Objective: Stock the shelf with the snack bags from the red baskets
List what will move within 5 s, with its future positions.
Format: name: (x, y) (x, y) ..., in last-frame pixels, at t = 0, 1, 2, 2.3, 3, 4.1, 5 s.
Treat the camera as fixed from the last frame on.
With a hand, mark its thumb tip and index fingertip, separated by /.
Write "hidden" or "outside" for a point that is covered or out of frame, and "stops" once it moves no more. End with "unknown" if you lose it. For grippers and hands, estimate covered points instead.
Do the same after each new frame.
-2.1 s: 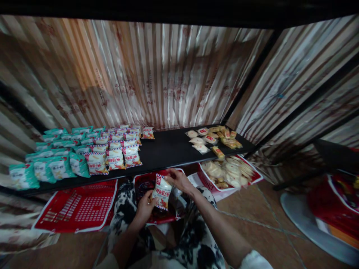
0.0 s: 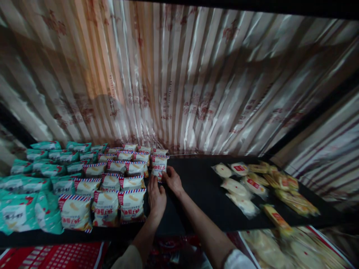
white snack bag with striped edges: hidden hidden outside outside outside (178, 265) (161, 178)
left hand: (160, 187)/(158, 176) (180, 252)/(193, 250) outside unknown
right hand: (164, 171)/(164, 168) (199, 219)/(194, 212) outside outside outside outside (164, 189)/(166, 184)

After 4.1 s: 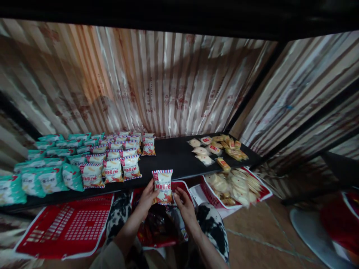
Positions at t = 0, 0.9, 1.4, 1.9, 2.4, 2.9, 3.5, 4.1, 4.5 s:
white snack bag with striped edges: (163, 187) (151, 151) (149, 150) stops
white snack bag with striped edges: hidden hidden hidden hidden hidden (170, 216) (174, 230) (163, 197) (163, 186)
left hand: (161, 189)/(156, 177) (152, 164)/(148, 157) (150, 163)/(147, 157) (151, 167)/(150, 160) (169, 217)/(174, 215) unknown
right hand: (174, 194)/(176, 189) (153, 155)/(155, 153) (151, 154)/(153, 149) (156, 158)/(158, 154) (175, 208)/(174, 205) (175, 227)/(174, 214) (176, 218)/(176, 222) (173, 198)/(169, 195) (165, 189)/(165, 185)

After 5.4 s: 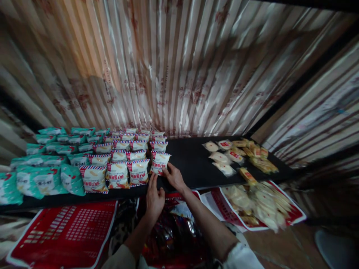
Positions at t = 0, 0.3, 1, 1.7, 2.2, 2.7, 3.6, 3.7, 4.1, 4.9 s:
white snack bag with striped edges: (182, 211) (182, 211) (182, 211) (182, 211) (182, 211) (180, 210) (183, 229) (185, 229) (188, 260) (174, 217)
left hand: (160, 188)/(157, 174) (159, 188)/(158, 174) (159, 188)/(160, 173) (160, 191)/(162, 176) (170, 224)/(177, 215) (177, 246)/(181, 236) (170, 232)/(163, 216) (170, 232)/(165, 214) (188, 264)/(187, 234) (173, 222)/(171, 209)
right hand: (163, 168)/(162, 165) (164, 168)/(162, 164) (165, 156)/(161, 154) (174, 161)/(167, 158) (188, 207)/(184, 206) (194, 221)/(186, 211) (202, 240)/(197, 238) (205, 240)/(197, 237) (202, 254)/(189, 247) (184, 226)/(178, 213)

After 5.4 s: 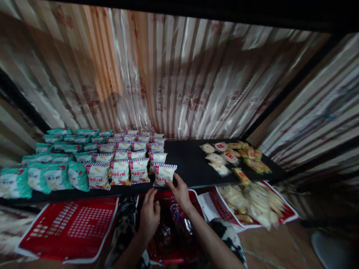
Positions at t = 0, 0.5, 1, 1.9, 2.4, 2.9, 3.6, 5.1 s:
white snack bag with striped edges: (156, 147) (156, 147) (156, 147) (156, 146) (155, 145) (153, 143) (154, 139) (154, 139)
white snack bag with striped edges: (157, 159) (157, 159) (157, 159) (157, 159) (157, 159) (157, 159) (162, 156) (157, 150)
white snack bag with striped edges: (164, 175) (162, 172) (164, 171) (164, 170) (164, 169) (164, 168) stops
left hand: (155, 201)/(157, 190) (158, 192)/(164, 182) (163, 187)/(168, 181) (163, 182)/(166, 176) (162, 180)/(165, 175) (161, 180)/(166, 175) (160, 182)/(166, 174) (158, 183)/(164, 173)
right hand: (167, 180)/(169, 172) (164, 179)/(165, 170) (174, 157)/(174, 156) (164, 145)/(165, 144) (162, 145)/(163, 143) (161, 144)/(162, 142) (163, 147)/(163, 148) (164, 151)/(165, 153)

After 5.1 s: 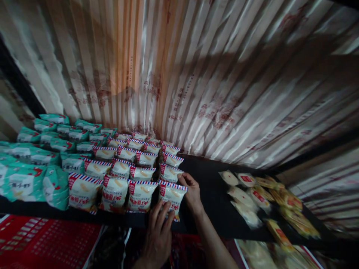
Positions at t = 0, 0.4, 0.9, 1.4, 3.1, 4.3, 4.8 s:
white snack bag with striped edges: (171, 199) (171, 197) (171, 196) (167, 195) (165, 195) (162, 197) (162, 197)
left hand: (164, 226)/(175, 212) (163, 225)/(174, 211) (165, 227)/(174, 215) (162, 226)/(171, 218) (160, 222)/(169, 211) (157, 263)/(168, 257) outside
right hand: (179, 176)/(179, 177) (180, 177)/(177, 175) (174, 207)/(174, 199) (168, 204)/(170, 195) unknown

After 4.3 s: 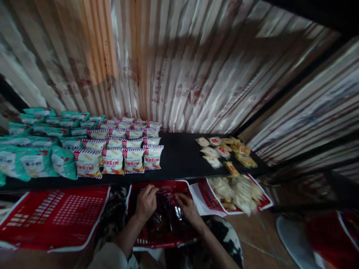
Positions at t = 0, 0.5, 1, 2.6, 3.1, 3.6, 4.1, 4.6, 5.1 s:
dark red and purple snack packet: (178, 213) (178, 213) (178, 213) (178, 213) (178, 213) (175, 207) (189, 208) (195, 216) (207, 209)
left hand: (153, 192)/(160, 188) outside/(159, 245) outside/(158, 254) (164, 252)/(167, 240) (164, 233)/(165, 228) (167, 226)/(170, 222) (182, 226)/(181, 218) (187, 220)/(185, 217) (194, 185)/(195, 184)
right hand: (176, 195)/(173, 195) (165, 259)/(160, 244) (173, 252)/(166, 247) (174, 230)/(171, 228) (172, 219)/(170, 212) (186, 212)/(181, 208) (202, 216)/(200, 208) (212, 220)/(206, 217) (224, 193)/(211, 179)

